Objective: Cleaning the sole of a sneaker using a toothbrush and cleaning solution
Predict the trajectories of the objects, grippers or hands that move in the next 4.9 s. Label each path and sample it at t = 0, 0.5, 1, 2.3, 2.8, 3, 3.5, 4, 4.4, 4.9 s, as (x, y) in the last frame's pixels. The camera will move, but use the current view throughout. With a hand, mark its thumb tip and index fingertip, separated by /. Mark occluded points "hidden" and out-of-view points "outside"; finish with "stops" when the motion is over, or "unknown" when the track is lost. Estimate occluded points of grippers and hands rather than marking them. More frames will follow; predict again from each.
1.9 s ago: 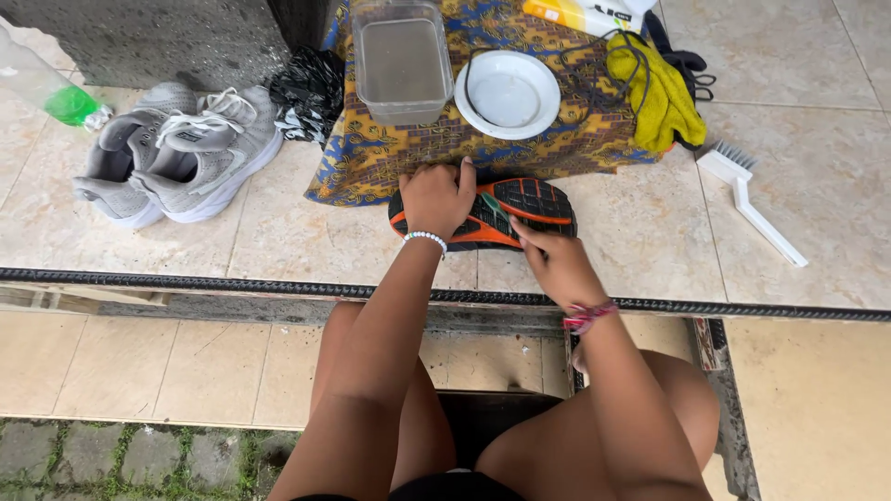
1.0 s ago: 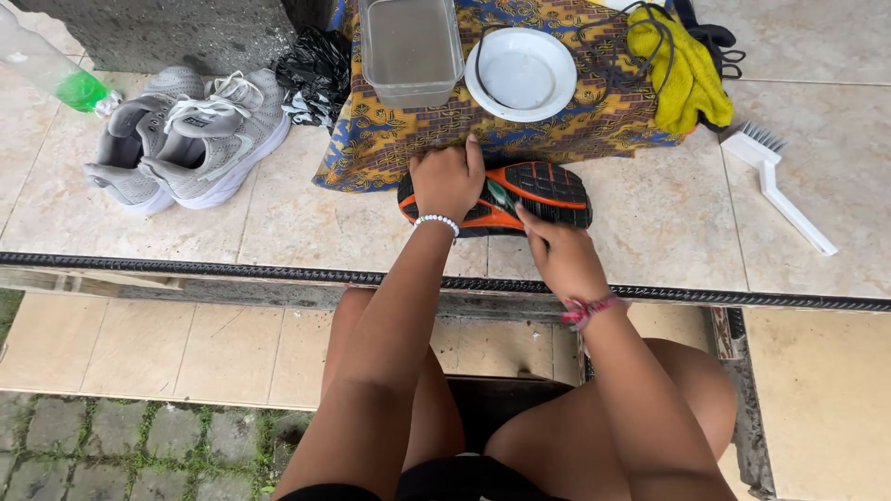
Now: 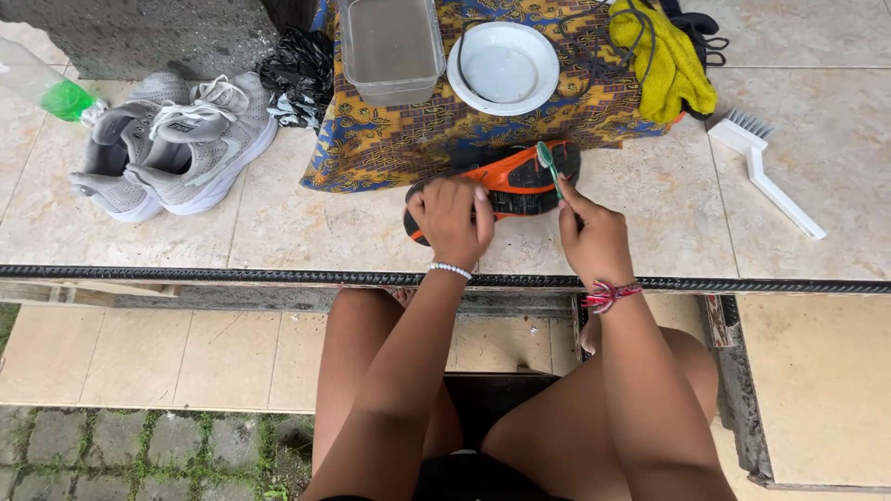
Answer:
black and orange sneaker: (496, 186) (505, 180) (512, 182) (513, 175) (516, 171) (513, 171) (507, 175) stops
green toothbrush: (557, 180) (509, 197) (503, 224) (491, 232) (492, 219) (551, 173) (554, 178) (568, 174) (581, 171) (573, 170)
left hand: (479, 191)/(480, 197) (452, 199)/(440, 179) (447, 201)/(446, 180) (458, 200)/(444, 166) (458, 193)/(445, 160) (449, 189)/(442, 159) (442, 187)/(437, 161) stops
right hand: (569, 208)/(558, 179) (518, 224)/(509, 229) (515, 253)/(494, 222) (507, 273)/(488, 235) (504, 262)/(486, 224) (555, 211)/(547, 167) (565, 209)/(558, 172) (571, 209)/(571, 166) (584, 198)/(591, 149) (575, 197)/(579, 152)

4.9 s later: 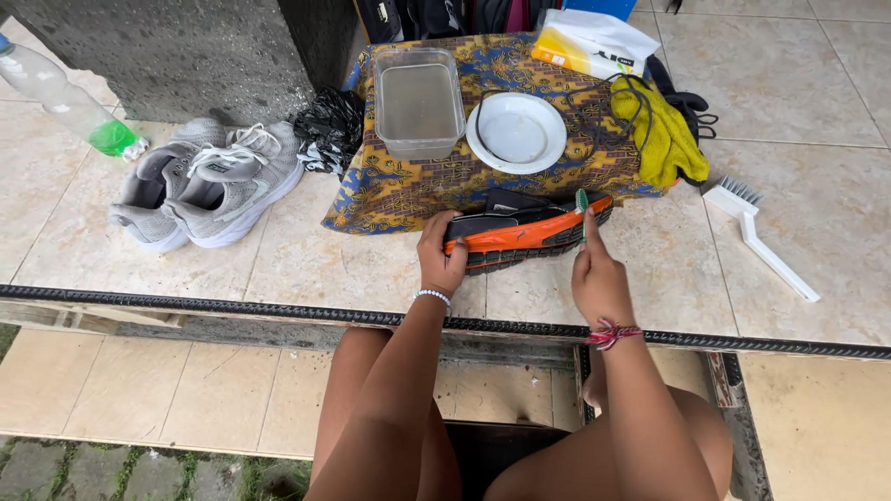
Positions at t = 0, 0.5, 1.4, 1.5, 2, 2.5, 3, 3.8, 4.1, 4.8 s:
green toothbrush: (585, 225) (574, 230) (541, 234) (497, 259) (514, 264) (509, 263) (511, 264) (513, 263) (605, 224) (520, 267)
right hand: (586, 251)/(590, 211) (577, 259)/(574, 218) (551, 260)/(533, 233) (511, 286)/(493, 273) (529, 294)/(508, 261) (524, 292)/(505, 259) (527, 291)/(508, 251) (524, 296)/(508, 261) (602, 253)/(599, 217) (532, 298)/(517, 256)

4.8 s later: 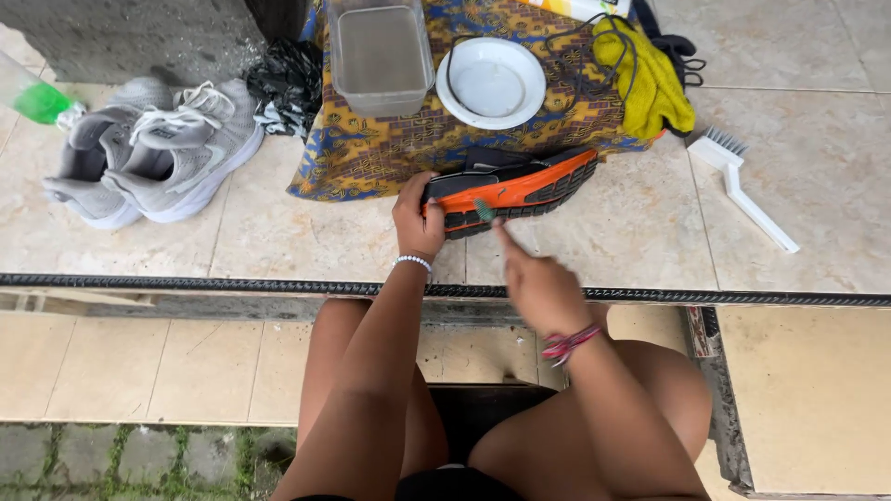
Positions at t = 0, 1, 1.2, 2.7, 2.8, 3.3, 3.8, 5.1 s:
black and orange sneaker: (508, 188) (510, 190) (511, 191) (511, 191) (512, 192) (505, 189) (491, 191) (486, 190)
green toothbrush: (500, 231) (502, 208) (529, 205) (557, 203) (525, 224) (540, 209) (573, 188) (548, 197)
left hand: (433, 200)/(438, 175) (424, 207)/(437, 177) (425, 206)/(438, 177) (427, 196)/(439, 175) (427, 196)/(439, 174) (433, 202)/(435, 181) (429, 217)/(421, 183) (414, 207)/(415, 180)
right hand: (513, 263)/(496, 219) (519, 233)/(497, 212) (547, 226)/(529, 212) (566, 240)/(553, 203) (545, 258)/(525, 220) (550, 239)/(548, 184) (577, 216)/(572, 174) (550, 226)/(544, 189)

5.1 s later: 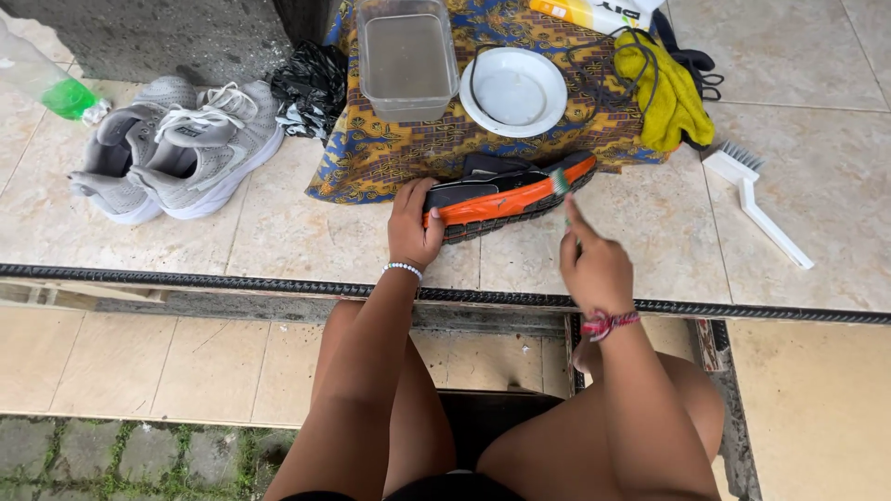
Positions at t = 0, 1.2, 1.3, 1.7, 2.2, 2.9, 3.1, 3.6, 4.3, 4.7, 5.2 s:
green toothbrush: (569, 205) (604, 196) (584, 212) (609, 203) (599, 215) (581, 206) (551, 216) (593, 194) (573, 214) (607, 198) (612, 193)
right hand: (572, 234)/(566, 197) (599, 220)/(593, 184) (587, 239)/(579, 201) (600, 225)/(595, 192) (589, 249)/(592, 203) (579, 235)/(572, 192) (542, 251)/(532, 229) (591, 217)/(591, 179) (571, 243)/(564, 202) (600, 224)/(598, 188) (611, 216)/(609, 186)

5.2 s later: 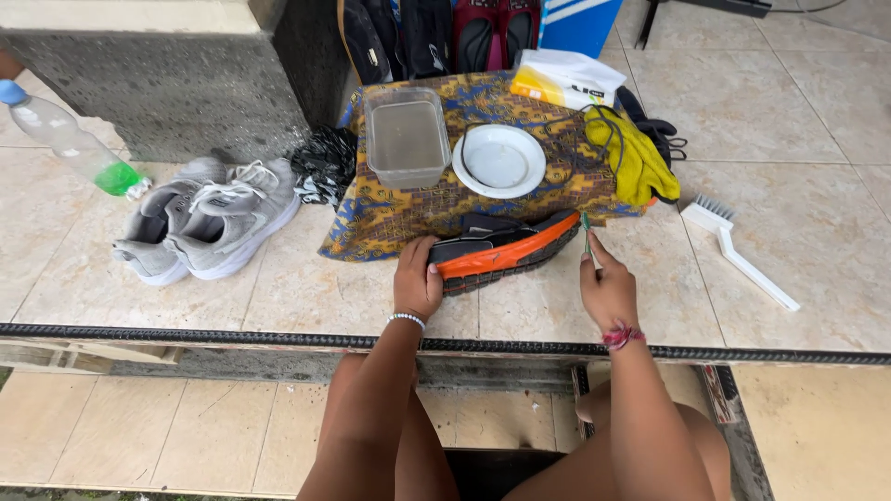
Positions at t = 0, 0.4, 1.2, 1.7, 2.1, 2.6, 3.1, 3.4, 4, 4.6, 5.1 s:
green toothbrush: (589, 242) (567, 243) (518, 265) (502, 269) (486, 275) (472, 282) (466, 269) (466, 272) (494, 254) (466, 279) (476, 281)
right hand: (590, 262)/(587, 236) (566, 269)/(555, 235) (521, 289)/(504, 253) (513, 288)/(498, 260) (498, 296)/(480, 268) (484, 304)/(463, 276) (480, 294)/(459, 264) (478, 295)/(459, 268) (496, 281)/(485, 249) (473, 303)/(460, 270) (487, 309)/(470, 277)

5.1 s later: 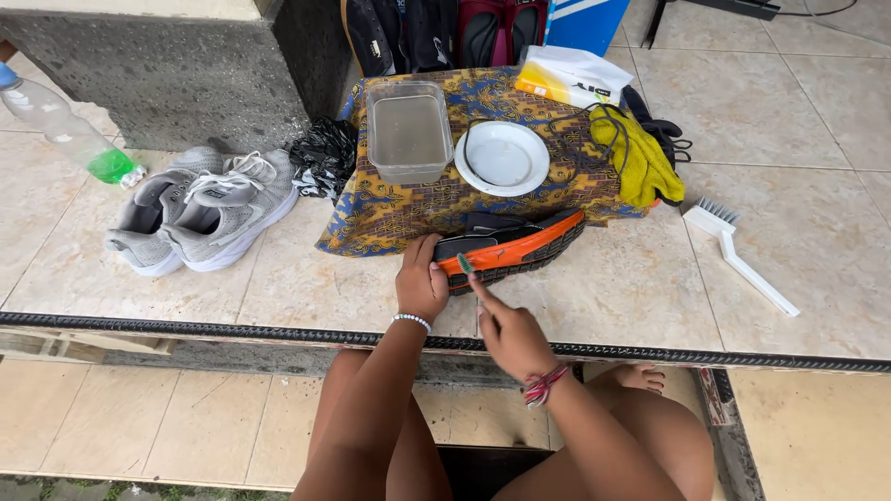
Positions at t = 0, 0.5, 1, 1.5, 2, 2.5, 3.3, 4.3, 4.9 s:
green toothbrush: (475, 283) (465, 288) (484, 279) (483, 278) (482, 284) (511, 278) (542, 260) (538, 261) (496, 280)
left hand: (435, 268)/(440, 236) (437, 262)/(444, 234) (438, 260)/(443, 234) (439, 260)/(447, 234) (453, 264)/(452, 236) (445, 259)/(458, 235) (482, 244)/(469, 241) stops
right hand: (486, 312)/(469, 279) (478, 318)/(460, 284) (493, 309)/(481, 269) (494, 314)/(479, 275) (492, 314)/(482, 274) (519, 309)/(507, 275) (550, 290)/(544, 251) (539, 290)/(538, 248) (501, 308)/(492, 264)

